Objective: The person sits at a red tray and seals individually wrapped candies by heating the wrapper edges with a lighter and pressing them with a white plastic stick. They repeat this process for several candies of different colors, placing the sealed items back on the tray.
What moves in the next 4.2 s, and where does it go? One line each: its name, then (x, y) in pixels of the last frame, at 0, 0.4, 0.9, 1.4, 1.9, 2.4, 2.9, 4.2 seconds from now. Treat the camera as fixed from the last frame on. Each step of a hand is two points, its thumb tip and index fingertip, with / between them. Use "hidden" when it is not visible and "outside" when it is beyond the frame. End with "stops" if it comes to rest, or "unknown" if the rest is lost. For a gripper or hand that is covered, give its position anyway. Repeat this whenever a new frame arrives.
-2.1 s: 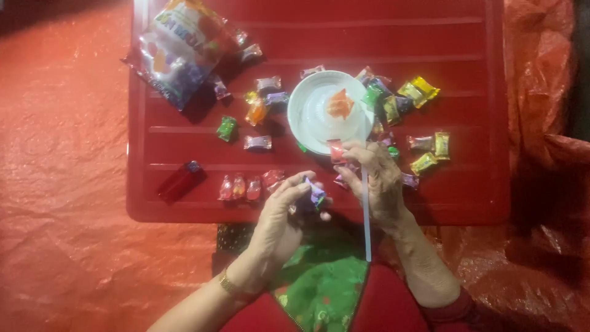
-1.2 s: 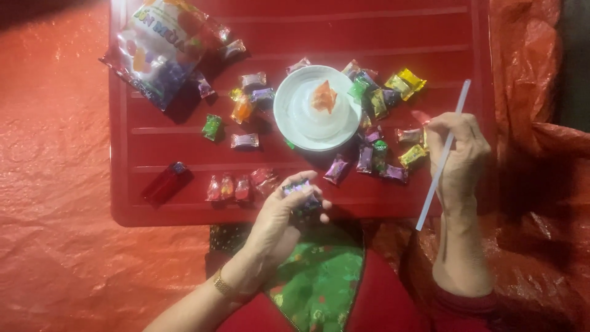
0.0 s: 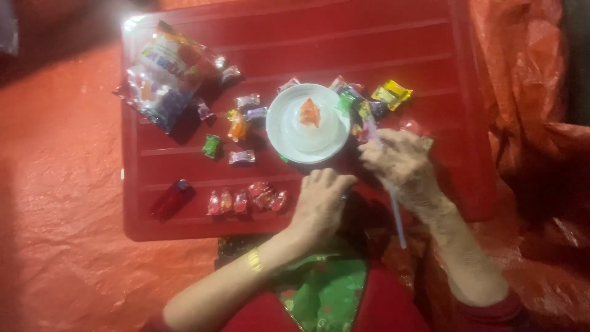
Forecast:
translucent white plastic stick: (387, 183) (405, 166) (422, 161) (421, 161) (423, 159) (432, 159) stops
cluster of pinkish purple candies: (367, 135) (372, 130) (381, 130) stops
left hand: (344, 195)/(353, 184) (348, 191)/(358, 177) (358, 186)/(363, 162) (373, 206)/(362, 164) (369, 202)/(360, 176) (351, 228)/(347, 223) (330, 194)/(334, 178) (335, 189)/(329, 177)
right hand: (367, 158)/(364, 155) (377, 144)/(381, 134) (395, 137)/(403, 125) (398, 132)/(401, 127) (399, 129)/(404, 126) (407, 126)/(415, 127) stops

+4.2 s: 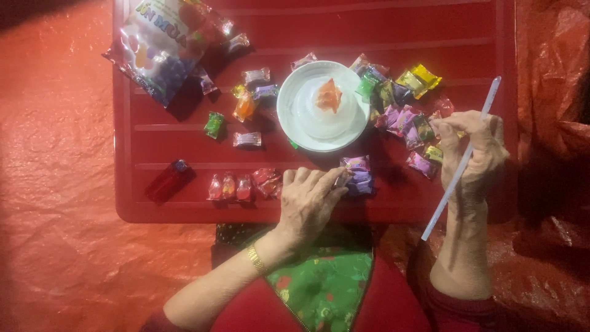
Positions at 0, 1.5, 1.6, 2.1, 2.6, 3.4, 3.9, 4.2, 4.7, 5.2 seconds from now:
translucent white plastic stick: (462, 159) (474, 169) (467, 183) (442, 201) (445, 184) (431, 204) (435, 211) (402, 200) (421, 155) (400, 173)
pinkish purple wrapped candy: (421, 164) (421, 164) (421, 164) (418, 163) (399, 180) (399, 176) (402, 172) (375, 164) stops
yellow wrapped candy: (434, 154) (434, 154) (434, 154) (434, 154) (408, 161) (424, 154) stops
cluster of pinkish purple candies: (401, 121) (401, 121) (401, 121) (401, 121) (401, 121) (401, 121) (401, 121) (401, 121) (398, 123) (382, 140)
left hand: (346, 182)/(341, 169) (334, 190)/(360, 181) (332, 194)/(359, 182) (339, 205)/(365, 183) (353, 208)/(355, 193) (351, 194)/(352, 192) (350, 194)/(354, 192) (348, 191)/(350, 183) (331, 189)/(339, 176) (319, 186)/(327, 176)
right hand: (438, 118)/(444, 122) (454, 125)/(464, 131) (450, 143)/(458, 146) (417, 173)/(426, 162) (424, 153)/(429, 145) (398, 182)/(402, 171) (402, 175)/(410, 167) (376, 169)/(383, 168) (394, 144)/(401, 122) (373, 151)/(373, 149)

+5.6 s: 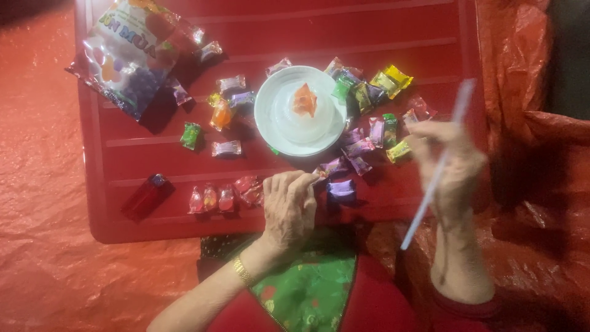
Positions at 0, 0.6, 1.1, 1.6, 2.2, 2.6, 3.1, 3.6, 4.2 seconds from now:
translucent white plastic stick: (438, 165) (408, 159) (468, 147) (437, 141) (392, 114) (419, 123) (396, 207) (394, 112) (387, 101)
violet wrapped candy: (376, 94) (376, 94) (376, 94) (376, 94) (373, 94) (398, 102) (369, 185) stops
right hand: (407, 133)/(414, 127) (382, 136)/(383, 121) (440, 117)/(451, 99) (410, 116)/(414, 102) (374, 105)/(370, 82) (389, 107)/(393, 94) (366, 190)/(365, 182) (367, 95)/(375, 81) (358, 90)/(363, 76)

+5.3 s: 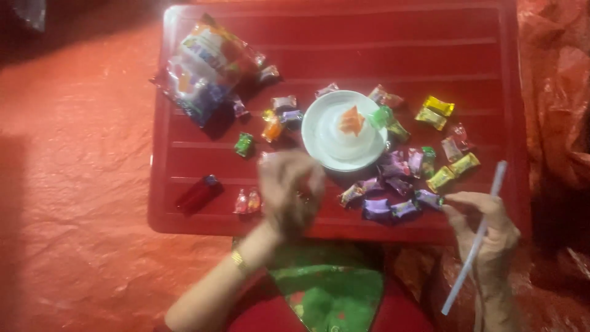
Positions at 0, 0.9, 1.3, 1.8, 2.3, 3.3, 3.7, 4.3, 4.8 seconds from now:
translucent white plastic stick: (476, 238) (470, 235) (480, 240) (464, 268) (476, 252) (472, 242) (468, 241) (485, 262) (464, 292)
violet wrapped candy: (291, 116) (284, 106) (296, 113) (416, 231) (435, 221) (433, 216) (433, 216) (433, 216) (409, 255)
colorful plastic candy bag: (206, 69) (206, 69) (206, 69) (206, 69) (206, 69) (217, 52) (211, 62) (218, 76) (218, 76)
left hand: (315, 170)/(315, 167) (281, 100)/(285, 108) (293, 115)/(302, 127) (408, 243)/(409, 238) (241, 105)/(243, 104) (230, 40)/(236, 48) (218, 111)/(231, 104) (313, 187)/(322, 178) (414, 261)/(411, 263)
right hand: (445, 206)/(457, 197) (448, 198)/(457, 196) (456, 198)/(466, 197) (414, 241)/(427, 225) (446, 219)/(456, 206) (449, 208)/(462, 199) (446, 208)/(460, 200) (456, 217)/(470, 213) (415, 261)/(425, 242)

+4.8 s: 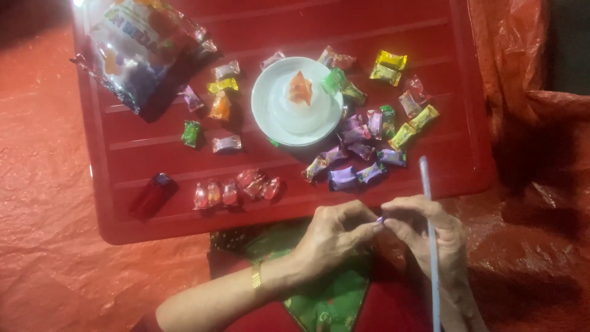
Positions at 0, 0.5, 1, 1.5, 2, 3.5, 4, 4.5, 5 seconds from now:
translucent white plastic stick: (433, 247) (424, 258) (417, 276) (419, 258) (403, 246) (412, 247) (406, 244) (405, 237) (394, 248)
violet wrapped candy: (380, 220) (375, 229) (375, 232) (363, 233) (351, 219) (361, 219) (359, 212) (353, 220) (349, 213)
left hand: (380, 226)/(380, 229) (367, 236)/(369, 240) (372, 239)/(372, 240) (359, 233)/(357, 236) (349, 221)/(348, 224) (354, 224)/(357, 227) (350, 215)/(352, 220) (345, 221)/(340, 222) (339, 220)/(339, 222)
right hand: (385, 226)/(391, 205) (382, 238)/(387, 232) (382, 255)/(388, 254) (376, 250)/(379, 240) (357, 224)/(363, 213) (363, 239)/(372, 221) (357, 222)/(365, 206) (350, 226)/(361, 209) (345, 222)/(357, 214)

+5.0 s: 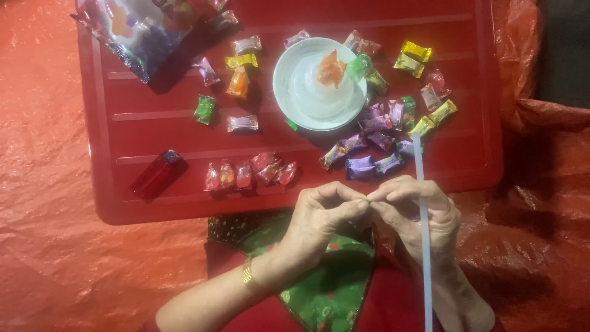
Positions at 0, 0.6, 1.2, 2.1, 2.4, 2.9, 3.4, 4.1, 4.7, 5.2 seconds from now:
translucent white plastic stick: (425, 234) (384, 234) (328, 262) (438, 229) (406, 228) (481, 164) (459, 114) (483, 147) (388, 232) (360, 252)
red wrapped candy: (438, 83) (438, 83) (438, 83) (438, 83) (438, 83) (438, 83) (438, 83) (438, 106) (329, 197) hidden
violet wrapped candy: (368, 200) (327, 228) (243, 220) (327, 185) (340, 193) (339, 173) (342, 167) (331, 168) (331, 168) hidden
left hand: (366, 204)/(365, 207) (319, 239)/(324, 232) (238, 215)/(243, 213) (327, 190)/(330, 184) (339, 197)/(342, 194) (340, 181)/(340, 175) (337, 165)/(337, 166) (355, 174)/(356, 142) (326, 198)/(327, 200) (305, 211)/(309, 207)
right hand: (372, 207)/(388, 199) (336, 243)/(351, 232) (276, 247)/(257, 226) (391, 198)/(377, 191) (367, 205)/(366, 196) (456, 125)/(465, 114) (438, 92)/(451, 77) (430, 111)/(455, 98) (339, 209)/(343, 204) (304, 220)/(328, 238)

